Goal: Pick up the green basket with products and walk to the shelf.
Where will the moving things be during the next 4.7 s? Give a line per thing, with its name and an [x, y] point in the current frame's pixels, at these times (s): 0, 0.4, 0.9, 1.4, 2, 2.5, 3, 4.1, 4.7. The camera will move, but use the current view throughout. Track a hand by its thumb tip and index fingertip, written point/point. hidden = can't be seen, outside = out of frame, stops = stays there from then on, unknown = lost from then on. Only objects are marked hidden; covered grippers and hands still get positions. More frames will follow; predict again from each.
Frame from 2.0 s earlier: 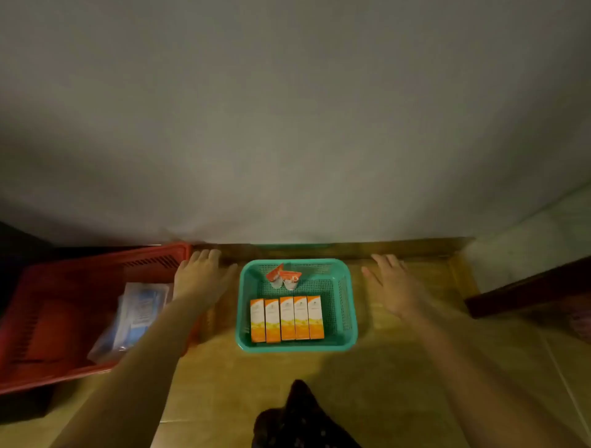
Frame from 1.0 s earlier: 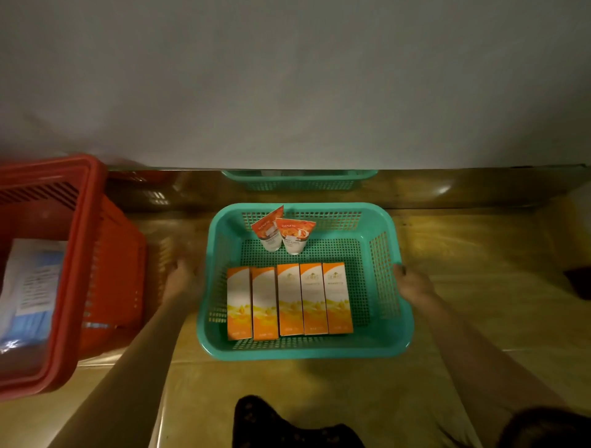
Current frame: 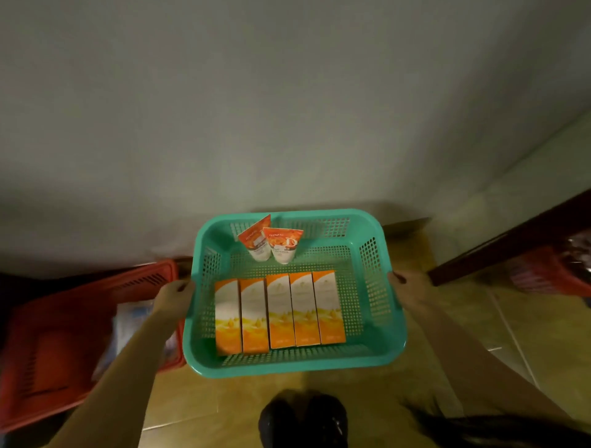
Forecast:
green plastic basket: [295, 293] [403, 294] outside hidden hidden hidden hidden hidden hidden
orange and white box: [228, 317] [255, 295] outside hidden hidden hidden hidden hidden hidden
orange and white box: [254, 315] [305, 307] outside hidden hidden hidden hidden hidden hidden
orange and white box: [280, 310] [360, 318] outside hidden hidden hidden hidden hidden hidden
orange and white box: [304, 309] [423, 336] outside hidden hidden hidden hidden hidden hidden
orange and white box: [329, 307] [469, 345] outside hidden hidden hidden hidden hidden hidden
left hand: [192, 284]/[197, 295] [213, 219]/[216, 238] [460, 348]/[425, 340] unknown
right hand: [389, 271]/[388, 272] outside/[569, 318] unknown

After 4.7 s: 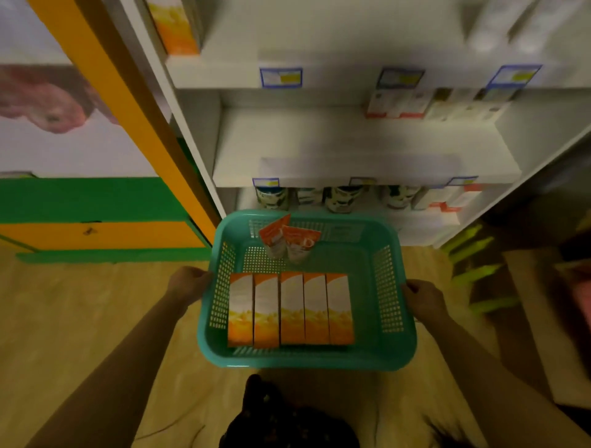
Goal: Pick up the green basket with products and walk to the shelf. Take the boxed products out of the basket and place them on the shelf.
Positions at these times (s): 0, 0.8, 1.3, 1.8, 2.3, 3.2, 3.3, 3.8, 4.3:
green plastic basket: [307, 289] [318, 294] [320, 285] stops
orange and white box: [241, 309] [278, 307] [284, 304] [284, 304] [284, 306] [254, 199] [251, 181] [233, 20] outside
orange and white box: [267, 310] [293, 308] [298, 305] [298, 305] [299, 307] [296, 189] [298, 169] [286, 14] outside
orange and white box: [292, 308] [308, 305] [310, 300] stops
orange and white box: [316, 309] [321, 305] [322, 297] stops
left hand: [213, 272]/[213, 287] [259, 288]/[260, 291] [277, 273]/[277, 265] [281, 284]/[289, 277] [285, 290]/[284, 289] [253, 177]/[254, 161] [250, 153]/[250, 138] outside outside
right hand: [401, 282]/[397, 285] [374, 294]/[372, 294] [351, 281]/[348, 273] [297, 290]/[300, 281] [296, 295]/[297, 283] [292, 173]/[290, 151] [295, 150]/[291, 124] outside outside

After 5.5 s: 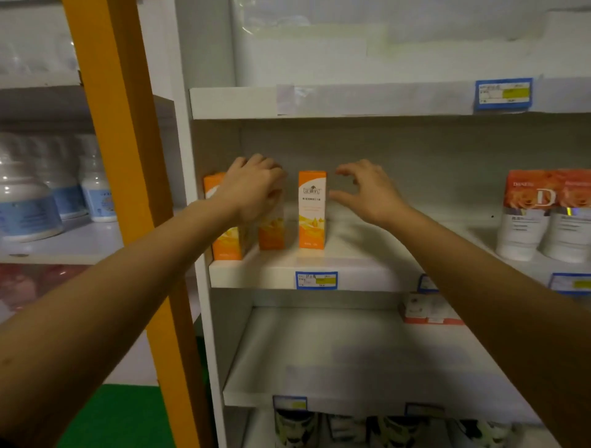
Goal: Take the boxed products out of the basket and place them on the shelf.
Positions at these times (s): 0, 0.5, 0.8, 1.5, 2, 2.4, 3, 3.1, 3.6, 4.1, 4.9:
orange and white box: hidden outside outside outside outside outside outside outside [325, 300] [309, 218] [302, 214]
orange and white box: hidden outside outside outside outside outside outside outside [384, 303] [369, 220] [343, 212]
left hand: [281, 185]/[287, 167] [304, 434]/[308, 430] outside outside outside outside outside outside/[305, 447] [314, 259]/[311, 237] [304, 195]/[300, 179] [304, 185]/[299, 164]
right hand: [329, 189]/[334, 167] [357, 431]/[348, 412] outside outside outside outside outside outside [384, 283]/[377, 251] [374, 198]/[374, 176] [345, 189]/[351, 161]

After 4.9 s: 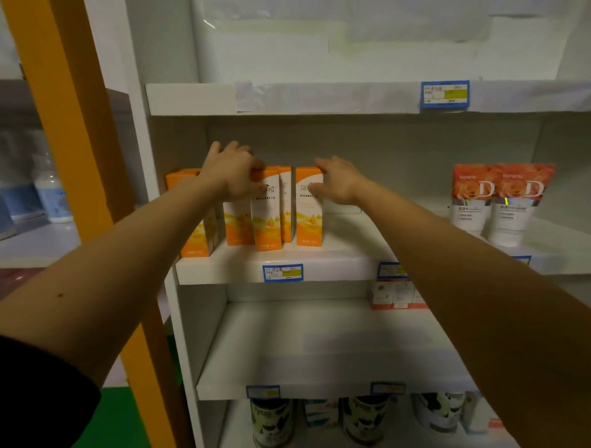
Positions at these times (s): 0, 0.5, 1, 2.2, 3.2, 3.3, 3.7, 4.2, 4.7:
orange and white box: outside outside outside outside [311, 442] [308, 397] [319, 250] [336, 205] [334, 204]
orange and white box: outside outside outside outside outside [384, 421] [393, 267] [387, 210] [373, 207]
left hand: [268, 181]/[264, 160] [277, 267]/[282, 237] outside outside [314, 422]/[307, 389] [309, 380]/[301, 349] [325, 231]/[320, 210] [340, 189]/[332, 167] [332, 180]/[336, 156]
right hand: [308, 184]/[314, 157] [351, 277]/[342, 260] outside outside [369, 433]/[362, 397] [374, 396]/[367, 362] [397, 245]/[388, 219] [387, 192]/[389, 166] [378, 177]/[377, 159]

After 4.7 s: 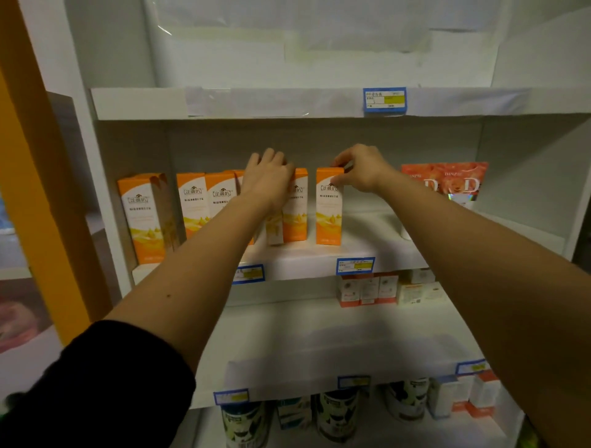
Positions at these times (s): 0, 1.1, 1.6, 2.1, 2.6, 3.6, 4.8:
orange and white box: [295, 205] [295, 229] [295, 229] [295, 229] [295, 229] [295, 229] hidden
orange and white box: outside outside outside outside outside outside [249, 214]
orange and white box: outside outside outside outside outside outside [291, 210]
left hand: [289, 182]/[292, 159] [298, 337]/[296, 315] outside outside outside outside [249, 179]/[248, 170]
right hand: [331, 178]/[331, 161] [362, 312]/[353, 296] outside outside outside outside [290, 187]/[295, 173]

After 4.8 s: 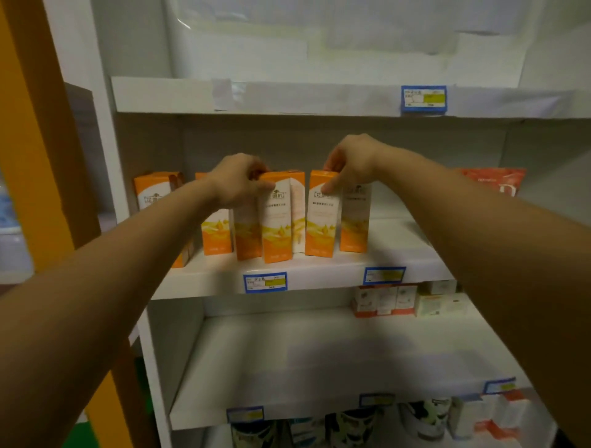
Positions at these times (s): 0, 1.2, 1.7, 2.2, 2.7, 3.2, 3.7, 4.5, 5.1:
orange and white box: outside outside outside outside outside outside outside [350, 225] [316, 210]
orange and white box: [322, 213] hidden hidden hidden hidden hidden [303, 187] stops
orange and white box: hidden hidden hidden outside outside outside outside [219, 214] [214, 214]
left hand: [276, 179]/[273, 170] outside/[344, 446] outside outside outside outside outside/[293, 420] [216, 187]/[215, 165] [208, 192]/[212, 172]
right hand: [319, 189]/[322, 175] [381, 442]/[371, 429] outside outside outside outside [375, 446]/[375, 407] [326, 198]/[333, 172] [307, 189]/[313, 170]

